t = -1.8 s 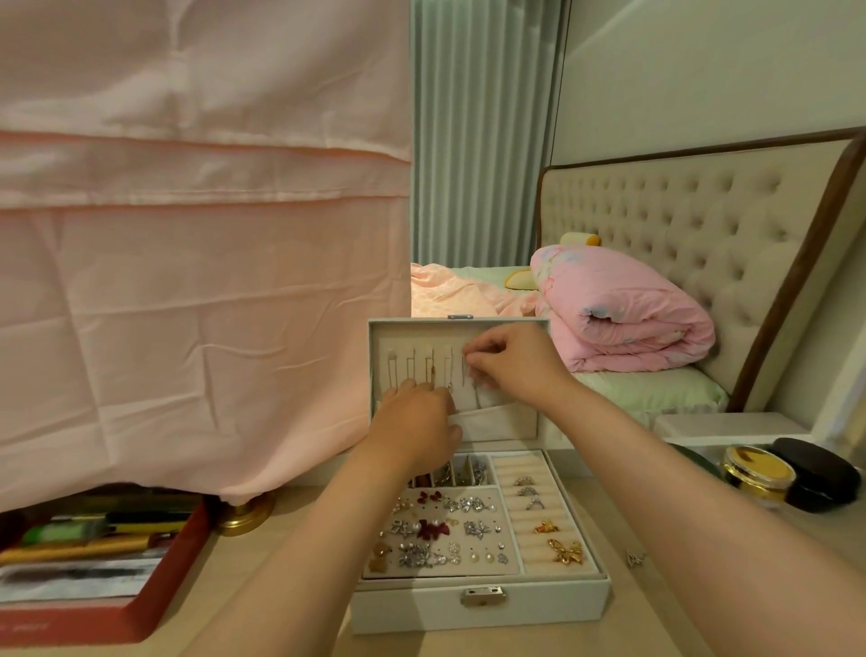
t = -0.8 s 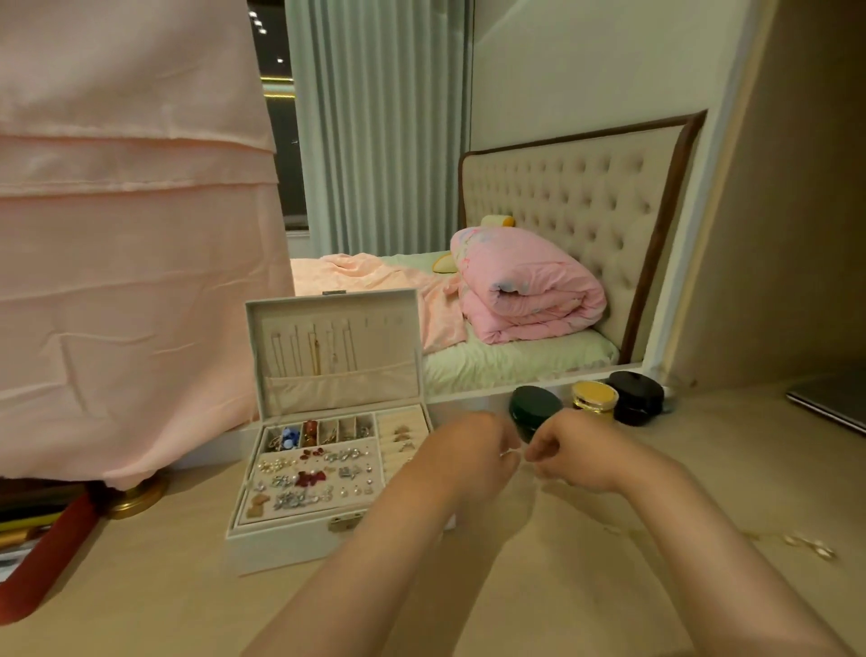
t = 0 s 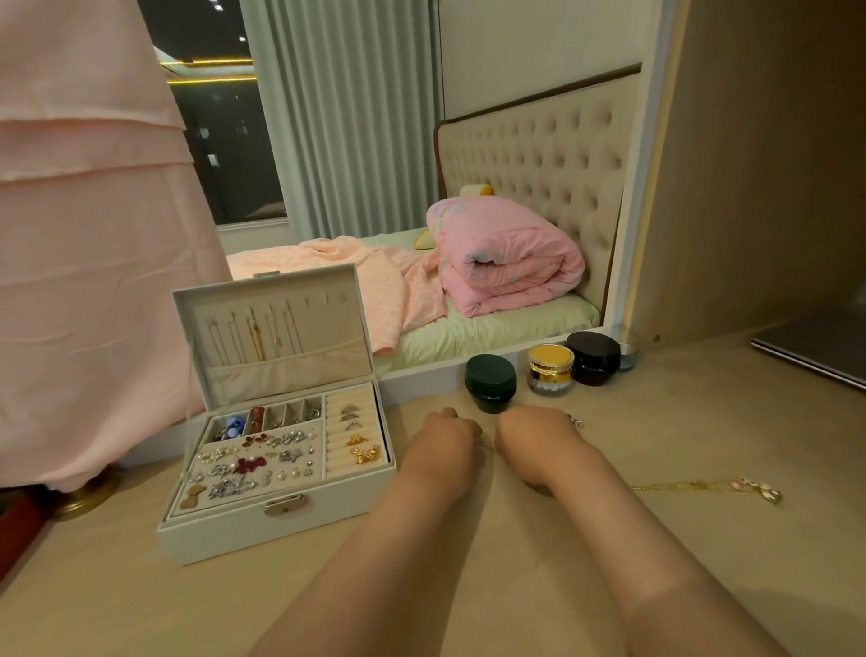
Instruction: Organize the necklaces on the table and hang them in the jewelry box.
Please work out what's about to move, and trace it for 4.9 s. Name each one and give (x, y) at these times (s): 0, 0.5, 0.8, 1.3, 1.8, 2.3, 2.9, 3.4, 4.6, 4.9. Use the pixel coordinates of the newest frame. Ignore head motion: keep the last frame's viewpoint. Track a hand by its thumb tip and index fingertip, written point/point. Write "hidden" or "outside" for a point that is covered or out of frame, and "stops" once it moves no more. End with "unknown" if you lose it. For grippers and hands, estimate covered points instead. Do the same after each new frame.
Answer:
silver necklace with small pendant: (495, 442) (468, 420) (383, 434) (255, 396) (227, 403) (264, 411) (291, 335) (298, 324) stops
left hand: (480, 442)/(480, 427) (445, 379)/(451, 390) (348, 354)/(349, 370) (208, 363)/(210, 393) (185, 357)/(178, 386) (261, 357)/(295, 366) (280, 310)/(277, 330) (274, 299)/(273, 322) (285, 341)/(295, 328) (287, 360)/(296, 351)
right hand: (514, 441)/(508, 443) (456, 375)/(450, 394) (375, 370)/(366, 383) (283, 334)/(283, 354) (274, 393)/(264, 413) (266, 370)/(264, 396) (300, 313)/(301, 321) (308, 287)/(310, 293) (298, 299)/(296, 300) (299, 291)/(289, 290)

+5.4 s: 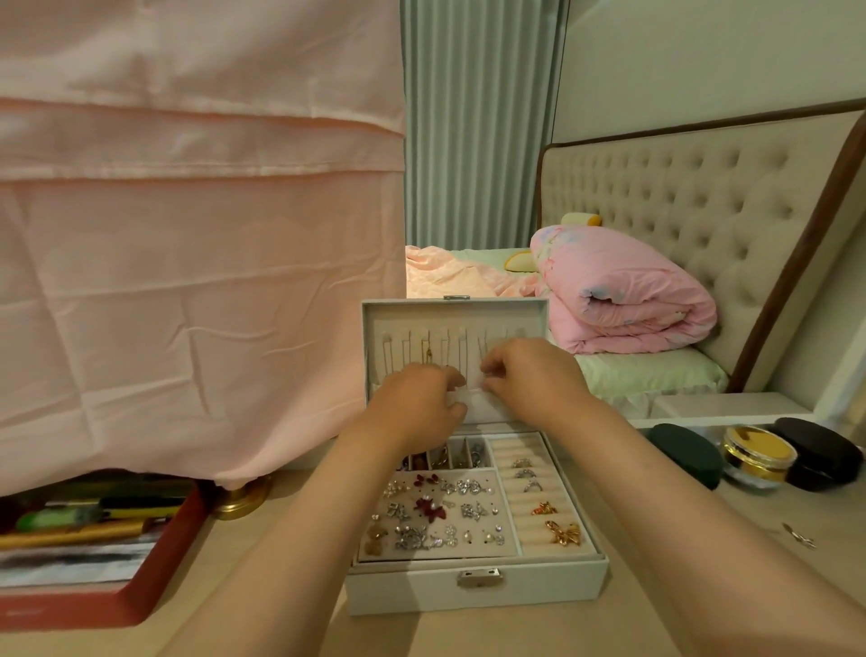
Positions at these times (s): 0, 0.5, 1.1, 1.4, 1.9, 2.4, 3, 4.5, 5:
red bow pearl earring: (424, 507) (424, 505) (424, 502) (423, 487) (422, 467) (405, 443) (387, 460) (416, 460) (427, 453)
red bow pearl earring: (436, 513) (423, 506) (431, 505) (430, 487) (430, 467) (437, 447) (421, 483) (422, 513) (422, 513)
left hand: (463, 399)/(464, 378) (396, 468)/(423, 466) (419, 497)/(428, 485) (420, 479)/(416, 485) (420, 467)/(420, 474) (413, 464)/(406, 455) (388, 468)/(394, 456) (424, 476)/(416, 459) (430, 469)/(421, 447)
right hand: (483, 376)/(479, 368) (420, 513)/(432, 509) (424, 512)/(427, 509) (426, 503)/(435, 498) (429, 475)/(427, 465) (434, 456)/(417, 443) (423, 486)/(409, 469) (418, 470)/(406, 447) (434, 463)/(432, 457)

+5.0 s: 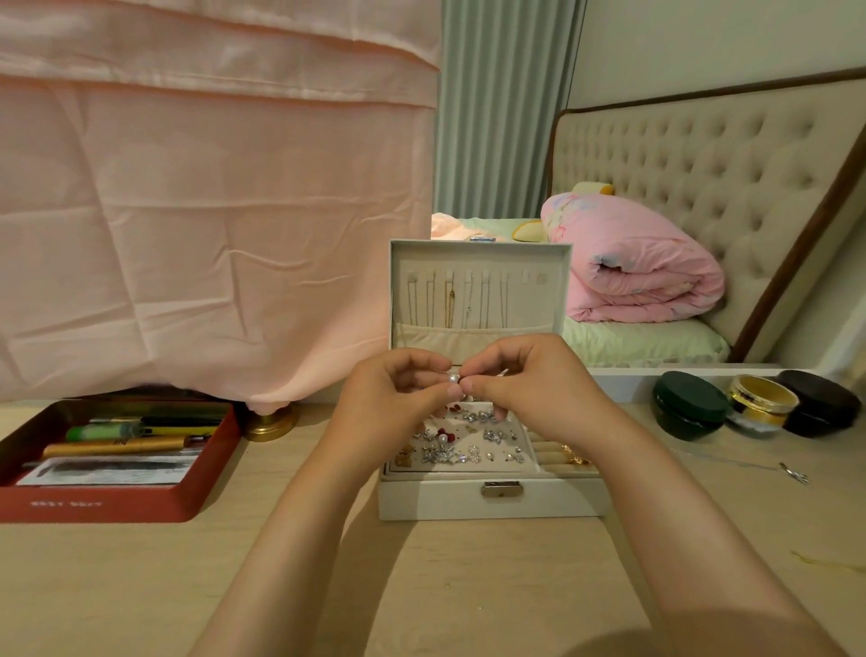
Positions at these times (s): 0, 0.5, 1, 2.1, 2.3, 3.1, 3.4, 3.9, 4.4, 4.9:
gold necklace with pink pendant: (825, 564) (825, 564) (825, 564) hidden hidden outside outside (846, 606) (677, 619) (657, 541)
red bow pearl earring: (455, 378) (463, 405) (453, 433) (460, 435) stops
left hand: (458, 391)/(450, 372) (460, 408)/(461, 395) (448, 430)/(453, 427) (534, 414)/(535, 416) (683, 454)/(691, 452) (802, 535)/(796, 514) (807, 512)/(785, 483) (686, 452)/(682, 466) (552, 412)/(549, 463) (506, 368)/(488, 426)
right hand: (462, 385)/(461, 380) (464, 413)/(452, 398) (456, 428)/(439, 416) (566, 403)/(559, 398) (696, 463)/(689, 456) (793, 527)/(794, 531) (785, 465)/(795, 488) (695, 444)/(699, 459) (572, 462)/(585, 491) (608, 385)/(619, 420)

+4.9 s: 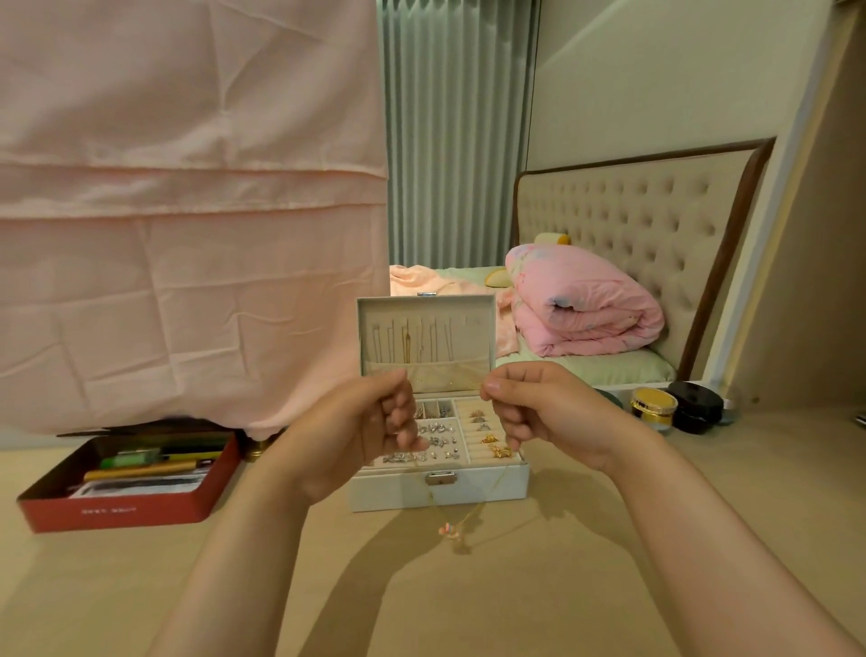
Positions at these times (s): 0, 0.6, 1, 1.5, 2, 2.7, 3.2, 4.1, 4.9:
gold necklace with pink pendant: (467, 447) (465, 346) (470, 303) (467, 330) (468, 335) (467, 340) (469, 333) (462, 354) (468, 329)
left hand: (408, 374)/(397, 407) (430, 276)/(437, 286) (444, 266)/(446, 281) (448, 308)/(435, 328) (451, 326)/(449, 347) (464, 333)/(466, 345) (445, 357)/(449, 356) (455, 367)/(456, 362) (469, 340)/(475, 325)
right hand: (483, 386)/(485, 405) (498, 314)/(495, 345) (504, 279)/(492, 293) (480, 299)/(486, 302) (484, 312)/(485, 316) (457, 357)/(462, 365) (473, 300)/(472, 309) (468, 355)/(461, 351) (471, 320)/(472, 334)

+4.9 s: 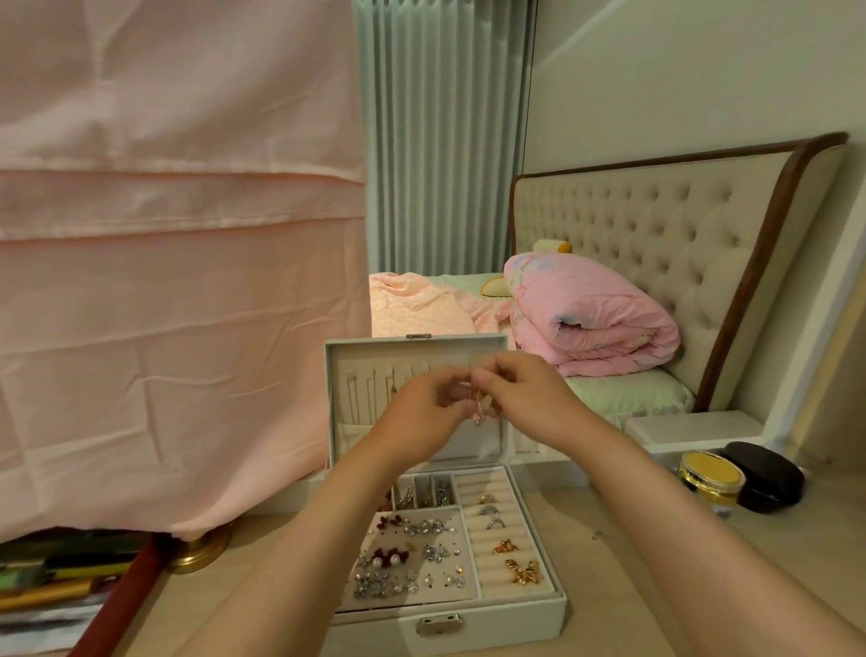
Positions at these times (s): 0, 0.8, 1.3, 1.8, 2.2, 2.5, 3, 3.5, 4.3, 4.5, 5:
gold necklace with pink pendant: (478, 405) (495, 555) (522, 563) (520, 510) (497, 419) (452, 379) (459, 405) (459, 404) (456, 417) (465, 410) (472, 404)
left hand: (475, 403)/(484, 380) (484, 517)/(460, 555) (468, 496)/(405, 549) (545, 344)/(532, 388) (456, 305)/(443, 334) (436, 297)/(438, 313) (448, 361)/(442, 379) (450, 363)/(452, 396) (441, 437)/(449, 419) (477, 446)/(474, 442) (472, 417)/(475, 416)
right hand: (477, 375)/(480, 394) (522, 511)/(530, 564) (566, 512)/(624, 591) (511, 375)/(522, 420) (505, 296)/(518, 331) (484, 291)/(473, 318) (484, 354)/(481, 360) (487, 357)/(482, 365) (442, 429)/(450, 452) (455, 406)/(472, 429) (448, 444)/(453, 455)

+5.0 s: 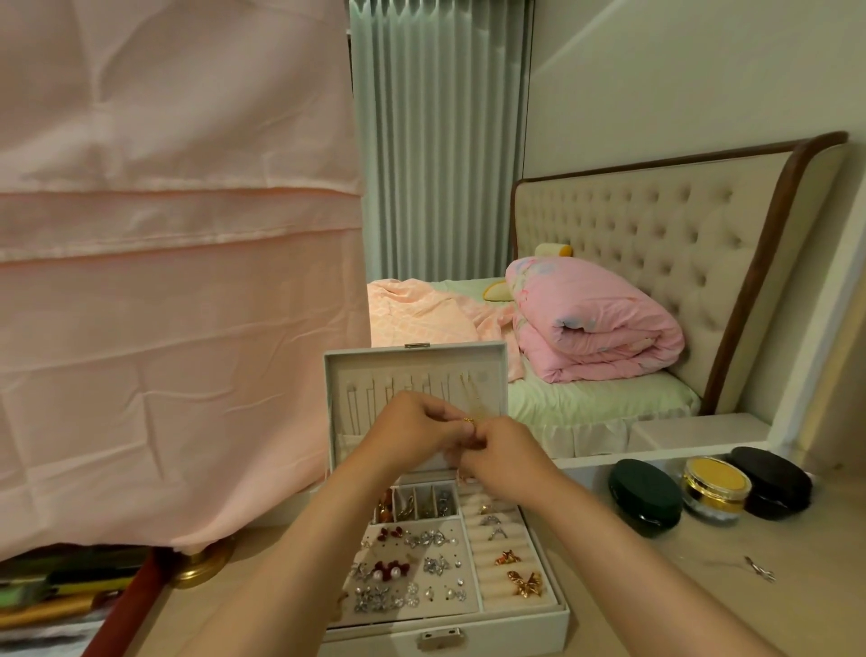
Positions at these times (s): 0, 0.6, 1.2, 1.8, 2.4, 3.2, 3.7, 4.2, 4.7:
gold necklace with pink pendant: (472, 413) (466, 401) stops
silver necklace with elongated pendant: (737, 565) (737, 565) (737, 565) (737, 565) (707, 562) (666, 558) (629, 550) (521, 590) (450, 572)
left hand: (472, 426)/(475, 425) (446, 435)/(445, 425) (456, 441)/(452, 427) (454, 448)/(450, 431) (625, 502)/(624, 488) (671, 559)/(661, 546) (624, 516)/(625, 501) (471, 554)/(484, 541) (402, 547)/(407, 547)
right hand: (449, 454)/(454, 465) (466, 386)/(463, 389) (467, 431)/(454, 433) (462, 426)/(455, 429) (682, 534)/(660, 521) (678, 560)/(682, 577) (636, 491)/(629, 516) (494, 536)/(483, 546) (439, 547)/(430, 552)

